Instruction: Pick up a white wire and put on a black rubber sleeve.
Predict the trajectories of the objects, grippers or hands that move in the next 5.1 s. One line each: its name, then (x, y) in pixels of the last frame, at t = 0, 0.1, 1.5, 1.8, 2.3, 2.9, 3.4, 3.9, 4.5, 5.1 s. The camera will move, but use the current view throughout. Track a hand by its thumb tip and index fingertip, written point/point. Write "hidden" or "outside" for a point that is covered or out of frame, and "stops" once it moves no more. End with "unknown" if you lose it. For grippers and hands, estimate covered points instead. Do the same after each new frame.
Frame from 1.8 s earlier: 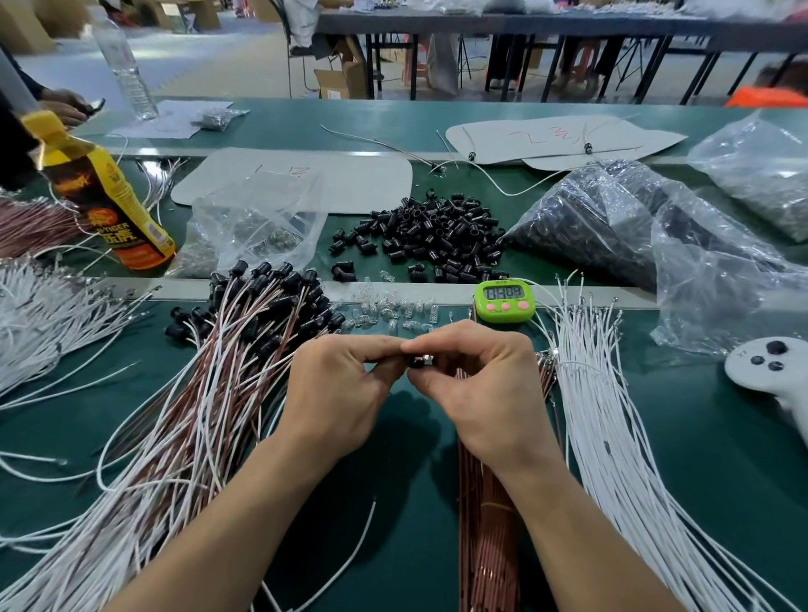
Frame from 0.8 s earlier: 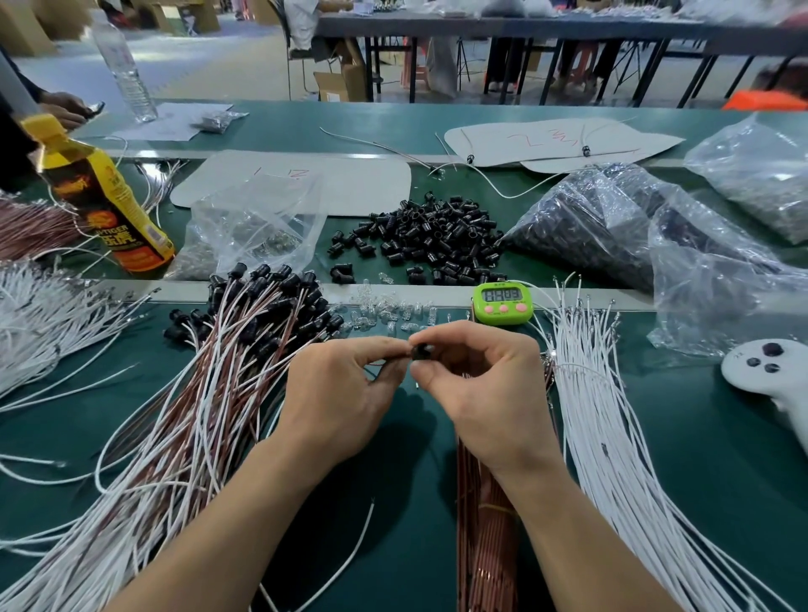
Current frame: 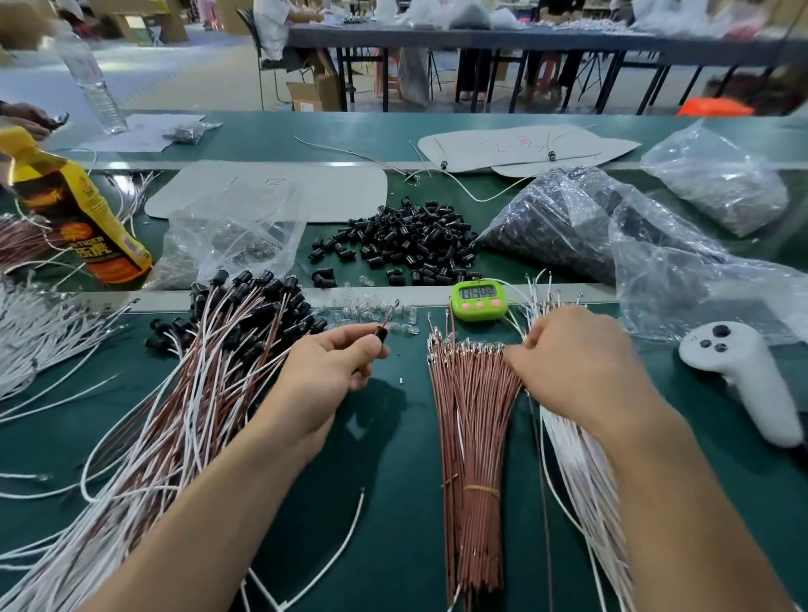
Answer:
black rubber sleeve: (381, 334) (381, 333) (384, 335) (380, 330) (357, 330) (368, 335) (384, 349) (378, 343) (368, 343) (376, 342)
copper wire: (389, 318) (388, 316) (389, 319) hidden hidden hidden hidden hidden (345, 358) (349, 360)
white wire: hidden hidden (505, 273) (444, 291) (423, 275) (465, 269) (464, 280) (468, 286) (486, 306) (493, 311)
left hand: (375, 345)/(381, 334) (376, 346)/(381, 335) (380, 342)/(385, 336) (374, 336)/(388, 336) (351, 333)/(362, 331) (361, 343)/(369, 336) (378, 356)/(386, 353) (381, 352)/(379, 341) (377, 352)/(376, 335) (386, 352)/(383, 330)
right hand: (506, 347)/(529, 366) (524, 392)/(565, 402) (563, 168)/(548, 178) (455, 256)/(446, 258) (363, 341)/(364, 350) (419, 321)/(421, 306) (433, 298)/(434, 298) (411, 313)/(417, 313) (410, 318)/(426, 322) (397, 314)/(406, 327)

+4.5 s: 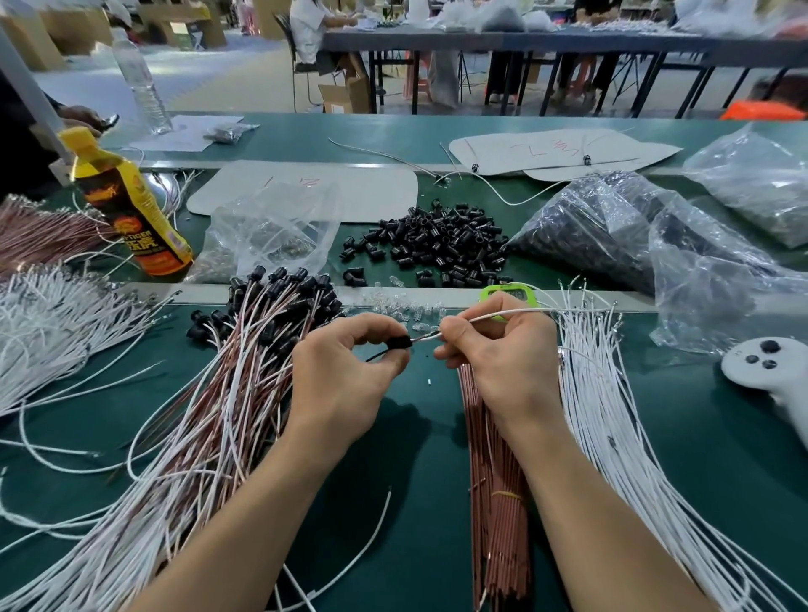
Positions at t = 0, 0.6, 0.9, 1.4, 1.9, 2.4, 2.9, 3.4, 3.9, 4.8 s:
black rubber sleeve: (399, 342) (407, 341) (393, 316) (379, 310) (286, 281) (384, 310) (393, 308) (404, 316) (403, 314) (393, 338)
copper wire: (376, 356) (380, 358) (377, 373) (378, 378) (378, 377) (378, 376) (376, 374) (384, 386) (383, 387) (376, 400)
white wire: (520, 310) (527, 316) (496, 227) (424, 240) (415, 322) (435, 358) (544, 416) (549, 412) (545, 408) (539, 406)
left hand: (407, 352)/(408, 335) (416, 352)/(415, 330) (389, 320)/(408, 322) (380, 313)/(396, 312) (285, 284)/(294, 275) (387, 314)/(396, 306) (394, 318)/(402, 309) (404, 331)/(404, 319) (409, 327)/(407, 315) (394, 319)/(394, 312)
right hand: (442, 319)/(458, 324) (429, 314)/(438, 328) (430, 337)/(429, 318) (410, 360)/(402, 338) (543, 346)/(526, 344) (410, 341)/(398, 302) (394, 342)/(390, 328) (401, 341)/(388, 358) (397, 339)/(382, 348) (390, 350)/(373, 349)

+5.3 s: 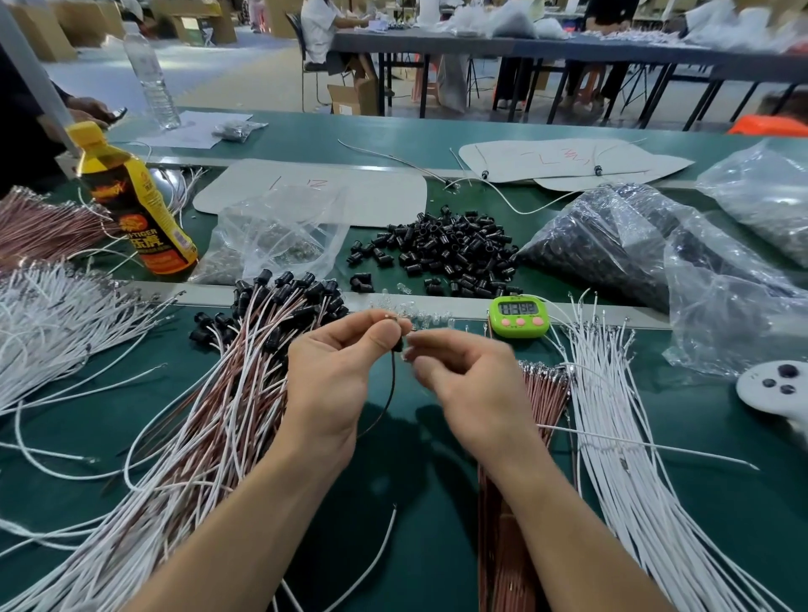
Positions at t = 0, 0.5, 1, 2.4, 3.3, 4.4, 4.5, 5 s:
black rubber sleeve: (396, 343) (384, 346) (401, 362) hidden hidden hidden (409, 394) (419, 406)
copper wire: (383, 413) (378, 416) (385, 418) hidden hidden hidden hidden (378, 459)
white wire: (555, 428) (555, 429) (571, 433) (588, 441) (580, 443) (576, 457) (594, 457) (550, 480)
small clear plastic insert: hidden hidden (428, 338) (439, 357) (435, 369) (424, 366) (430, 357) (438, 369)
left hand: (399, 325)/(399, 320) (385, 329)/(384, 322) (408, 343)/(411, 340) (426, 366)/(432, 363) (426, 377)/(436, 374) (419, 373)/(431, 365) (424, 374)/(432, 367) (433, 387)/(440, 383)
right hand: (414, 359)/(403, 340) (400, 334)/(416, 338) (435, 333)/(437, 347) (444, 344)/(447, 347) (438, 357)/(440, 363) (429, 347)/(425, 360) (443, 344)/(428, 338) (440, 380)/(427, 362)

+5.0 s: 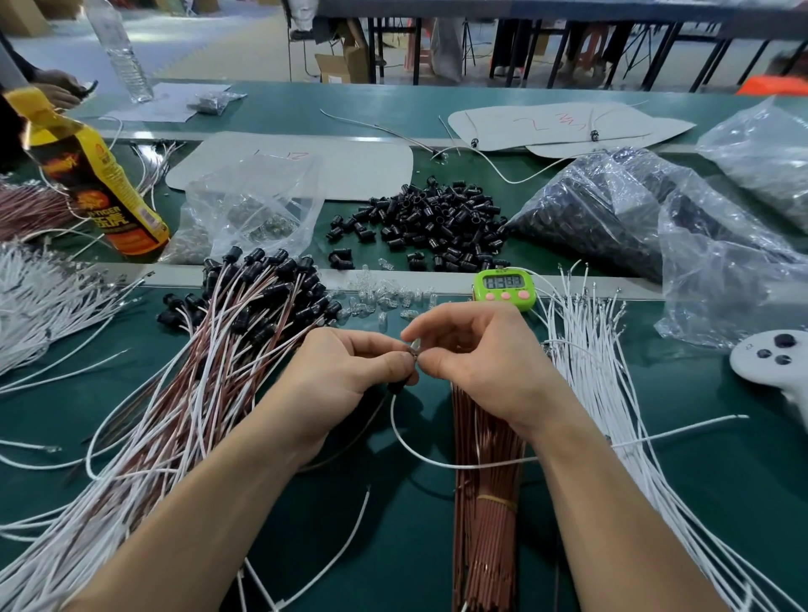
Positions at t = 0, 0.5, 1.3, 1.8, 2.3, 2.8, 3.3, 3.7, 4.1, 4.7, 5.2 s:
black rubber sleeve: (395, 386) (395, 388) (414, 350) (418, 339) (418, 336) (423, 326) (416, 331) (411, 333) (393, 322) (406, 316) (416, 313)
white wire: (530, 459) (536, 499) (489, 542) (458, 535) (456, 542) (456, 517) (454, 524) (452, 524) (448, 514) (435, 524) (438, 527)
small clear plastic insert: (414, 347) (418, 361) (426, 342) (429, 328) (431, 331) (433, 316) (428, 327) (422, 330) hidden hidden hidden
left hand: (410, 366)/(417, 362) (417, 369)/(422, 352) (403, 361)/(418, 356) (408, 352)/(430, 342) (413, 346)/(432, 333) (417, 334)/(426, 342) (421, 341)/(428, 320) (414, 342)/(425, 318) (410, 326)/(389, 344) (402, 325)/(414, 312) (419, 333)/(430, 330)
right hand: (417, 358)/(402, 340) (415, 365)/(411, 359) (426, 348)/(418, 333) (433, 310)/(396, 325) (431, 317)/(402, 327) (433, 306)/(400, 316) (431, 312)/(397, 318) (420, 315)/(396, 317) (395, 329)/(385, 332) (389, 325)/(390, 323) (403, 328)/(406, 316)

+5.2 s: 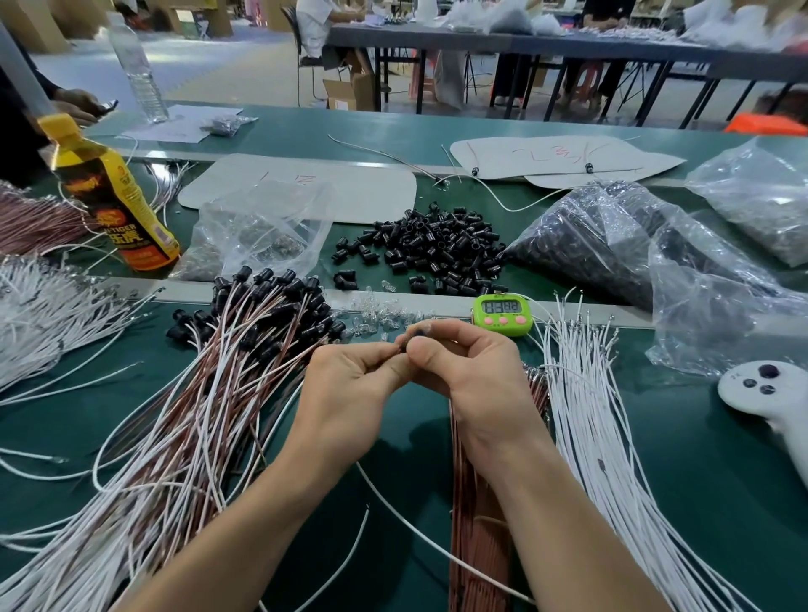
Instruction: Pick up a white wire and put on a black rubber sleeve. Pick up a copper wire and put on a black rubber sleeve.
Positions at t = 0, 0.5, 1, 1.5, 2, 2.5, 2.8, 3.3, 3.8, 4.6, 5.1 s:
black rubber sleeve: (418, 336) (415, 344) (504, 289) (344, 241) (285, 284) hidden hidden hidden hidden hidden hidden
copper wire: hidden hidden (424, 339) (248, 308) (205, 366) hidden hidden hidden hidden hidden hidden
white wire: (436, 545) (433, 542) (315, 483) (160, 475) (210, 482) outside outside outside hidden hidden hidden
copper wire: hidden hidden hidden hidden hidden hidden (466, 347) (509, 306) (478, 321) (476, 325) (482, 316)
left hand: (421, 355)/(431, 352) (416, 355)/(426, 367) (397, 350)/(420, 376) (173, 334)/(163, 396) (145, 385)/(119, 425) (381, 366)/(367, 357) (420, 376)/(429, 373) (458, 380)/(467, 402) (410, 281)/(420, 277) (430, 267)/(430, 276) (381, 385)/(385, 358)
right hand: (405, 349)/(408, 338) (414, 335)/(404, 339) (510, 280)/(494, 279) (333, 235)/(333, 252) (289, 285)/(277, 266) (441, 419)/(464, 399) (443, 417)/(464, 400) (506, 315)/(499, 315) (457, 324)/(455, 326) (437, 351)/(450, 337) (450, 333)/(456, 329)

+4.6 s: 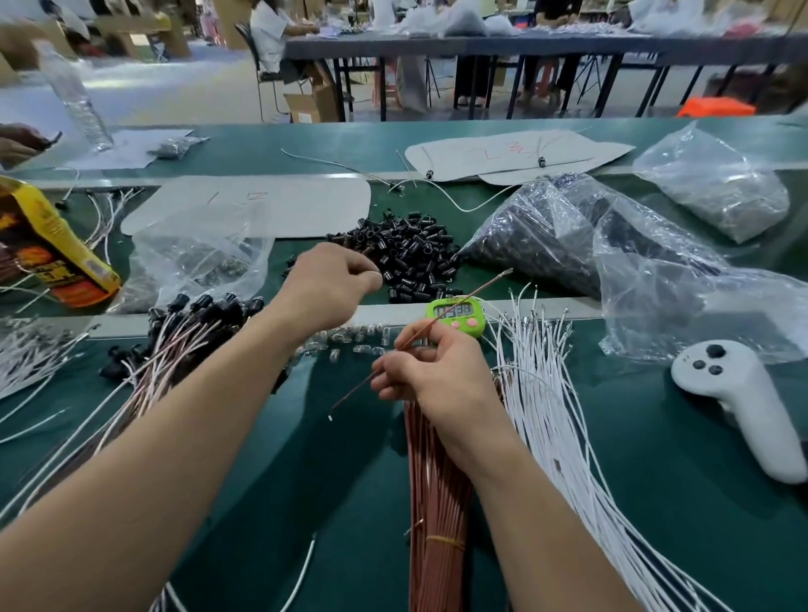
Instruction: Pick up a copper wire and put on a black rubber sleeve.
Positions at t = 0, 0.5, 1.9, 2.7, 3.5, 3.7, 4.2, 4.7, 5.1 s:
copper wire: (423, 333) (428, 324) (419, 336) (407, 332) (335, 382) (331, 385) (328, 389) (332, 388) (332, 384)
black rubber sleeve: hidden (318, 384) (340, 382) (383, 348) (348, 377) (342, 384) (340, 390) (341, 382) (346, 376)
left hand: (377, 277)/(378, 286) (329, 406)/(330, 378) (345, 403)/(345, 373) (343, 393)/(350, 350) (346, 388)/(352, 368) (345, 391)/(349, 371) (348, 395)/(344, 375) (355, 395)/(336, 381) (347, 392)/(338, 378)
right hand: (386, 364)/(397, 348) (398, 344)/(402, 340) (351, 370)/(352, 372) (396, 331)/(383, 339) (344, 388)/(340, 370) (344, 393)/(331, 373) (335, 399)/(326, 374) (334, 389)/(335, 365) (340, 386)/(341, 358)

